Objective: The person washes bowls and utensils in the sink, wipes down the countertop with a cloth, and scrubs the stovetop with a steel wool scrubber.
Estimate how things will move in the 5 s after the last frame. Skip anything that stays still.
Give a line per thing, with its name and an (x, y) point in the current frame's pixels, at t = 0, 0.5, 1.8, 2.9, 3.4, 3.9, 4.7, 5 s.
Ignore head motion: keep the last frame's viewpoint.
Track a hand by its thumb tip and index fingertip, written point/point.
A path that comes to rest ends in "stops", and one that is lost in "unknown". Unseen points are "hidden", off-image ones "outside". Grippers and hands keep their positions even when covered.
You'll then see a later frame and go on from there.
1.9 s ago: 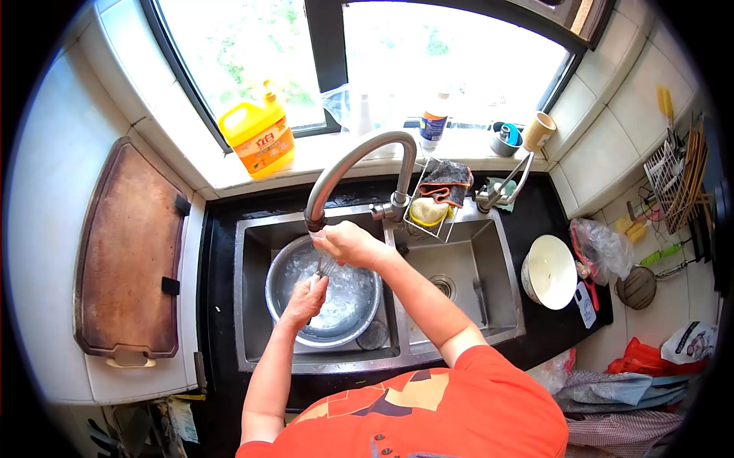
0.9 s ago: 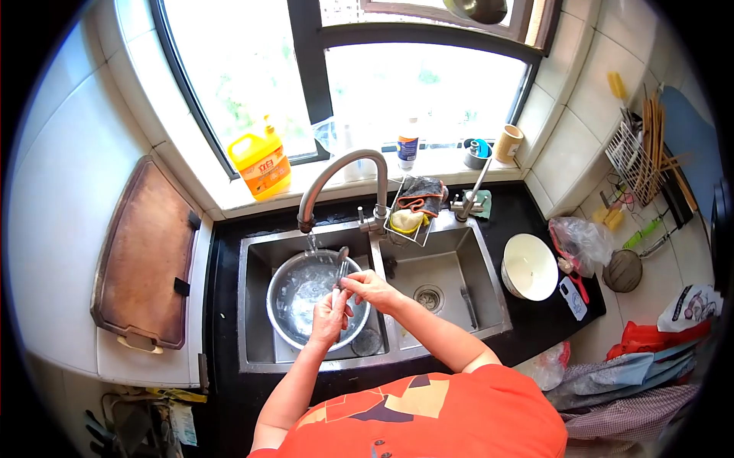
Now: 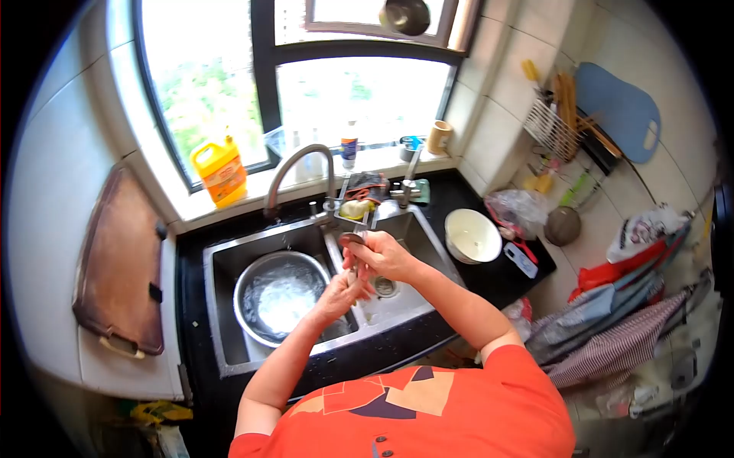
bunch of metal forks and spoons: (353, 250) (560, 116) (569, 82) (550, 90) hidden hidden hidden hidden
large white bowl with floral pattern: (473, 236) (473, 236) (473, 236) (473, 236) (473, 236) (473, 236) (446, 217) (421, 237)
left hand: (365, 273)/(372, 286) (443, 226)/(444, 225) (465, 189)/(465, 198) (551, 114)/(545, 115) (553, 82)/(548, 84) unknown
right hand: (348, 244)/(349, 258) (545, 118)/(542, 128) (562, 81)/(558, 86) (553, 87)/(554, 89) (558, 81)/(565, 80) unknown

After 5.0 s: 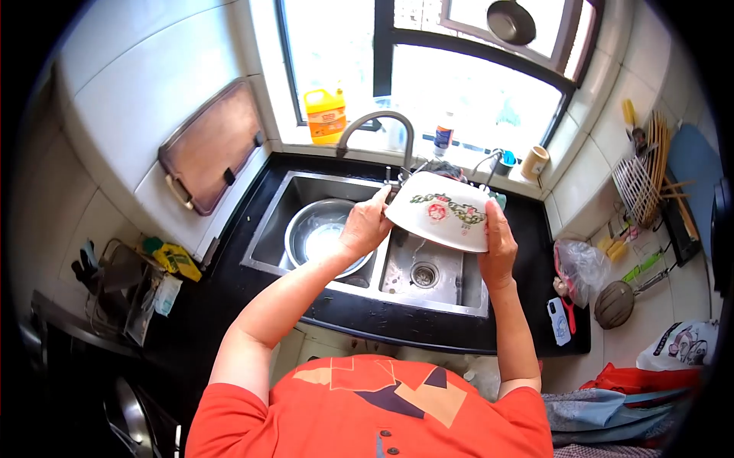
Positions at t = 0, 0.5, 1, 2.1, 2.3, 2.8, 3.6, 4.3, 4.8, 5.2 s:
large white bowl with floral pattern: (440, 212) (338, 229) (314, 244) (377, 231) (384, 234) (381, 261) (425, 242) (425, 222) (333, 288) (290, 411)
left hand: (396, 213)/(388, 185) (297, 229)/(298, 226) (274, 231)/(274, 215) (332, 235)/(331, 206) (339, 251)/(338, 218) (358, 238)/(349, 217) (345, 250)/(345, 236) (347, 251)/(340, 233) (303, 324)/(284, 313) (282, 439)/(276, 430)
right hand: (487, 224)/(490, 201) (360, 276)/(357, 230) (298, 223)/(294, 204) (408, 260)/(421, 205) (428, 240)/(431, 207) (425, 250)/(422, 228) (464, 242)/(472, 219) (458, 230)/(467, 208) (365, 297)/(359, 294) (312, 416)/(312, 411)

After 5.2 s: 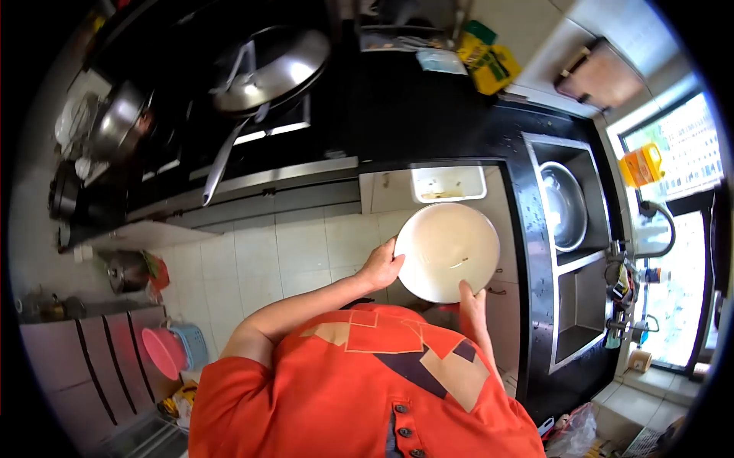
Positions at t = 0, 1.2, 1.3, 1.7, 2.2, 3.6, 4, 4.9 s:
large white bowl with floral pattern: (447, 252) (348, 249) (344, 250) (344, 253) (338, 232) hidden hidden hidden
glossy black dish drawer: (270, 215) (270, 215) (270, 215) (268, 214) (266, 235) (281, 214) (278, 221) (278, 221)
left hand: (403, 255)/(405, 243) (301, 209)/(304, 214) (302, 207)/(305, 211) (307, 206)/(309, 205) (307, 230)/(313, 229) (294, 205)/(301, 207) (306, 233)/(312, 238) (444, 259)/(446, 255)
right hand: (463, 280)/(457, 274) (366, 266)/(365, 269) (362, 266)/(359, 271) (362, 268)/(365, 266) (361, 239)/(361, 241) (322, 253)/(324, 247) (334, 265)/(334, 259) (478, 301)/(477, 293)

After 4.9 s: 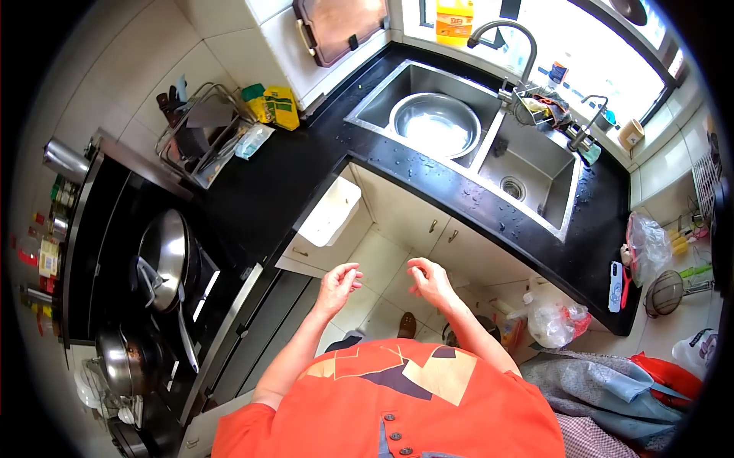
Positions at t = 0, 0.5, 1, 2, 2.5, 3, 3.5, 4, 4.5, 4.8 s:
single metal fork: (541, 211) (541, 211) (541, 211) (541, 211) (533, 228) (518, 182) (529, 170) (537, 187) (519, 156) (478, 130)
left hand: (353, 271)/(357, 266) (365, 194)/(368, 189) (382, 178)/(387, 160) (443, 172)/(446, 150) (447, 168)/(449, 152) stops
right hand: (413, 270)/(410, 264) (417, 224)/(417, 200) (393, 167)/(396, 152) (491, 178)/(492, 169) (533, 219)/(531, 221) (520, 171)/(516, 173) (535, 164)/(527, 160) (543, 177)/(537, 179) (520, 151)/(515, 150) (476, 126)/(473, 133)

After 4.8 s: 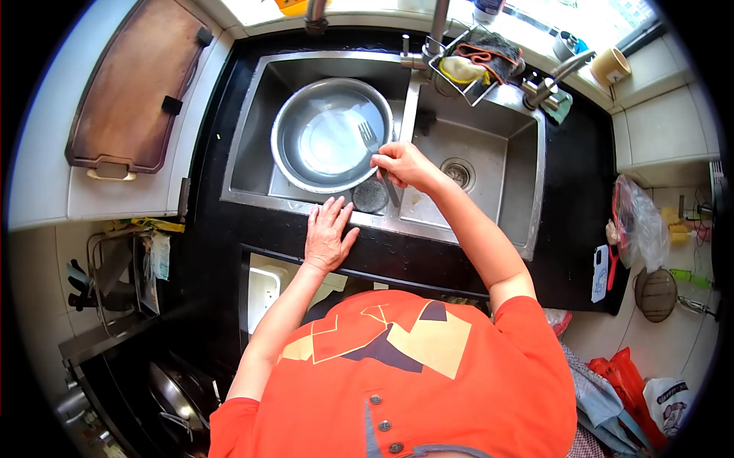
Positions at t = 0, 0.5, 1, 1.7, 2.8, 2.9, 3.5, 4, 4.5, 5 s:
single metal fork: (378, 163) (350, 135) (343, 144) (319, 133) (348, 131) (333, 117) (461, 87) hidden hidden hidden
left hand: (356, 230)/(350, 204) (287, 191)/(291, 177) (291, 160)/(296, 156) (305, 145)/(311, 160) (313, 142)/(316, 143) (311, 133)/(316, 137) (445, 155)/(456, 131) (652, 241)/(658, 216) (641, 214)/(641, 202) (591, 150)/(590, 150)
right hand: (374, 159)/(374, 169) (346, 135)/(350, 140) (339, 136)/(343, 138) (335, 110)/(331, 123) (342, 119)/(341, 125) (331, 113)/(329, 119) (460, 124)/(472, 95) unknown

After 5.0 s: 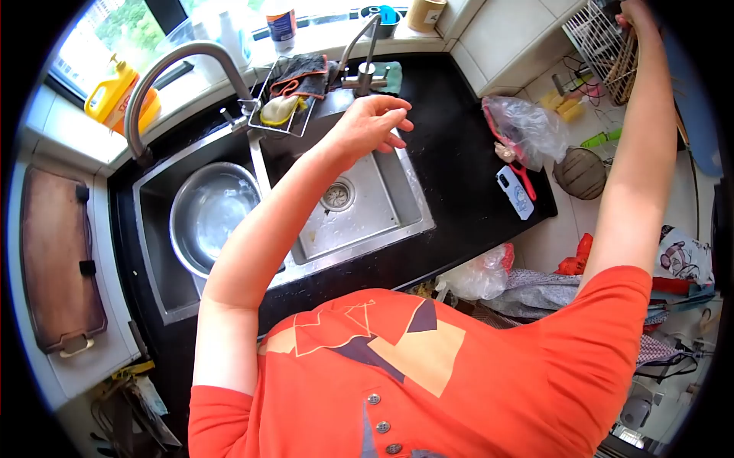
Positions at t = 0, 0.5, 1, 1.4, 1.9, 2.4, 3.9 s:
gray cloth with orange trim: (300, 77) (300, 77) (300, 77) (300, 77) (300, 77) (305, 72) outside
left hand: (403, 112)/(409, 109) (334, 214)/(331, 198) (296, 242)/(282, 214) (292, 243)/(281, 218) (259, 255)/(248, 231) (234, 269)/(229, 253) outside
right hand: (608, 8)/(623, 16) (479, 99)/(485, 108) (379, 215)/(384, 214) (335, 247)/(339, 242) (294, 110)/(299, 101) (325, 88)/(321, 71) outside

